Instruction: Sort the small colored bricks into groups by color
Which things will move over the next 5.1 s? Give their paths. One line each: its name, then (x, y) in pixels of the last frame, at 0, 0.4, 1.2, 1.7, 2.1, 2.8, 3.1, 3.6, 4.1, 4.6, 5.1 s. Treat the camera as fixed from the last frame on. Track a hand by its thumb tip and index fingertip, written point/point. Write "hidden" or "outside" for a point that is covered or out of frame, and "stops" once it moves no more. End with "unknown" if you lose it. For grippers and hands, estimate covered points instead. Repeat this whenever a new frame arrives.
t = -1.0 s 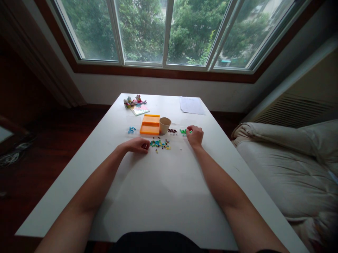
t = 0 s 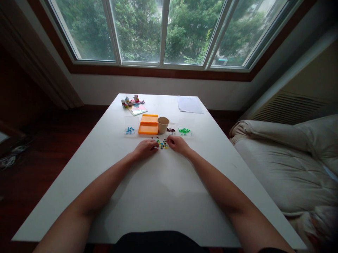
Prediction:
small brown brick: hidden hidden hidden hidden hidden hidden (160, 139) (170, 129) (169, 130) hidden hidden
left hand: (156, 149)/(158, 148) (152, 141)/(153, 141) (149, 140)/(153, 138) (149, 140)/(155, 136) (149, 141)/(157, 137) (149, 139)/(152, 139) (149, 140)/(151, 140) (149, 141)/(150, 141) stops
right hand: (169, 143)/(168, 143) (163, 147)/(162, 146) (158, 151)/(157, 151) (171, 132)/(170, 133) (172, 131)/(169, 129) (160, 139)/(159, 139) (160, 139)/(159, 139) (172, 130)/(171, 130) (172, 130)/(169, 130) (170, 141)/(169, 142) (170, 143)/(167, 142)

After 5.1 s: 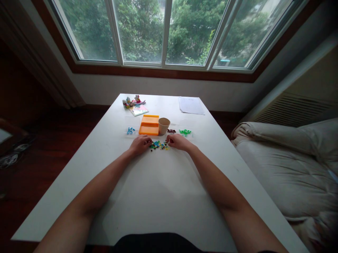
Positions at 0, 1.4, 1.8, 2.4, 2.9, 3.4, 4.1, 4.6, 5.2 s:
left hand: (152, 142)/(151, 144) (157, 144)/(158, 144) (156, 144)/(157, 145) (157, 146)/(158, 148) (157, 145)/(158, 147) (149, 132)/(151, 132) (143, 129)/(144, 128) (146, 134)/(148, 133) (145, 135)/(148, 134)

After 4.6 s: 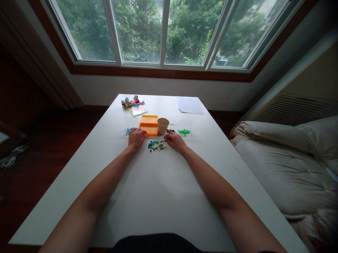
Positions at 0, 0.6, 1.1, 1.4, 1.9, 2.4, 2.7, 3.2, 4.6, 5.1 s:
left hand: (145, 135)/(147, 133) (144, 136)/(147, 135) (144, 136)/(147, 135) (145, 135)/(148, 134) (150, 138)/(151, 139) (151, 138)/(152, 140) (151, 139)/(152, 140) (147, 137)/(149, 137) (147, 143)/(149, 142) (148, 141)/(149, 141)
right hand: (168, 139)/(164, 139) (166, 140)/(164, 141) (175, 130)/(174, 129) (172, 132)/(170, 132) (166, 140)/(163, 140) (165, 140)/(164, 140) (165, 140)/(164, 140) (166, 141)/(165, 141) (165, 137)/(163, 137) (165, 137)/(164, 138)

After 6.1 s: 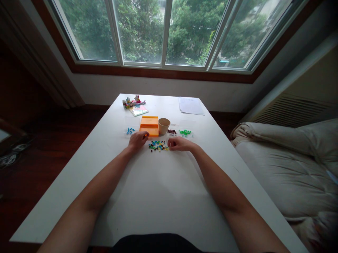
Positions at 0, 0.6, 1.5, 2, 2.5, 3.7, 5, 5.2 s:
left hand: (147, 136)/(148, 135) (147, 137)/(149, 137) (147, 137)/(148, 137) (147, 137)/(149, 137) (140, 131)/(141, 130) (149, 140)/(149, 140) (153, 140)/(156, 140) (152, 141)/(155, 140)
right hand: (172, 149)/(170, 148) (171, 146)/(171, 146) (167, 143)/(164, 145) (166, 144)/(165, 144) (161, 142)/(160, 142) (165, 137)/(162, 137) (161, 140)/(160, 141) (162, 140)/(161, 140)

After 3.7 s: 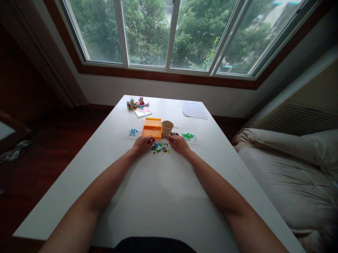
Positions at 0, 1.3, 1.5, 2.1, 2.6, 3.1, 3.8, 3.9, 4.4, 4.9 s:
small green brick: hidden hidden hidden (170, 140) (190, 132) (192, 132) (187, 134) hidden hidden hidden
small blue brick: hidden hidden hidden hidden (153, 140) (152, 139) (138, 129) (137, 129) (137, 130) hidden
left hand: (153, 142)/(154, 142) (157, 143)/(160, 142) (156, 143)/(159, 143) (155, 142)/(157, 142) (154, 142)/(153, 141) (153, 142)/(152, 142) (138, 129)/(137, 129) (137, 129)/(136, 129) (138, 130)/(137, 129) (156, 143)/(156, 143)
right hand: (170, 140)/(167, 140) (165, 143)/(164, 143) (166, 143)/(165, 143) (170, 141)/(169, 141) (192, 132)/(190, 131) (194, 132)/(193, 132) (189, 133)/(187, 133) (186, 135)/(184, 134) (173, 142)/(172, 143) (172, 145)/(171, 144)

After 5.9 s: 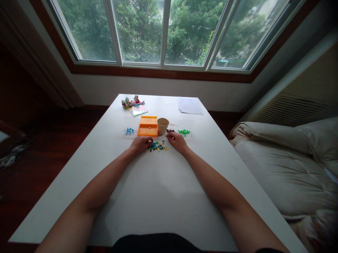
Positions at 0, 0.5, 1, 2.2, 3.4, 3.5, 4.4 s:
small blue brick: hidden hidden hidden (150, 141) (128, 127) (130, 128) hidden
left hand: (152, 143)/(153, 142) (151, 142)/(150, 142) (151, 142)/(154, 141) (149, 144)/(151, 142) (129, 128)/(129, 127) (130, 128)/(130, 127) (139, 132)/(140, 131)
right hand: (169, 138)/(167, 137) (165, 142)/(164, 142) (167, 141)/(166, 142) (172, 133)/(172, 131) (156, 147)/(153, 142) (156, 146)/(153, 143) (162, 140)/(158, 139)

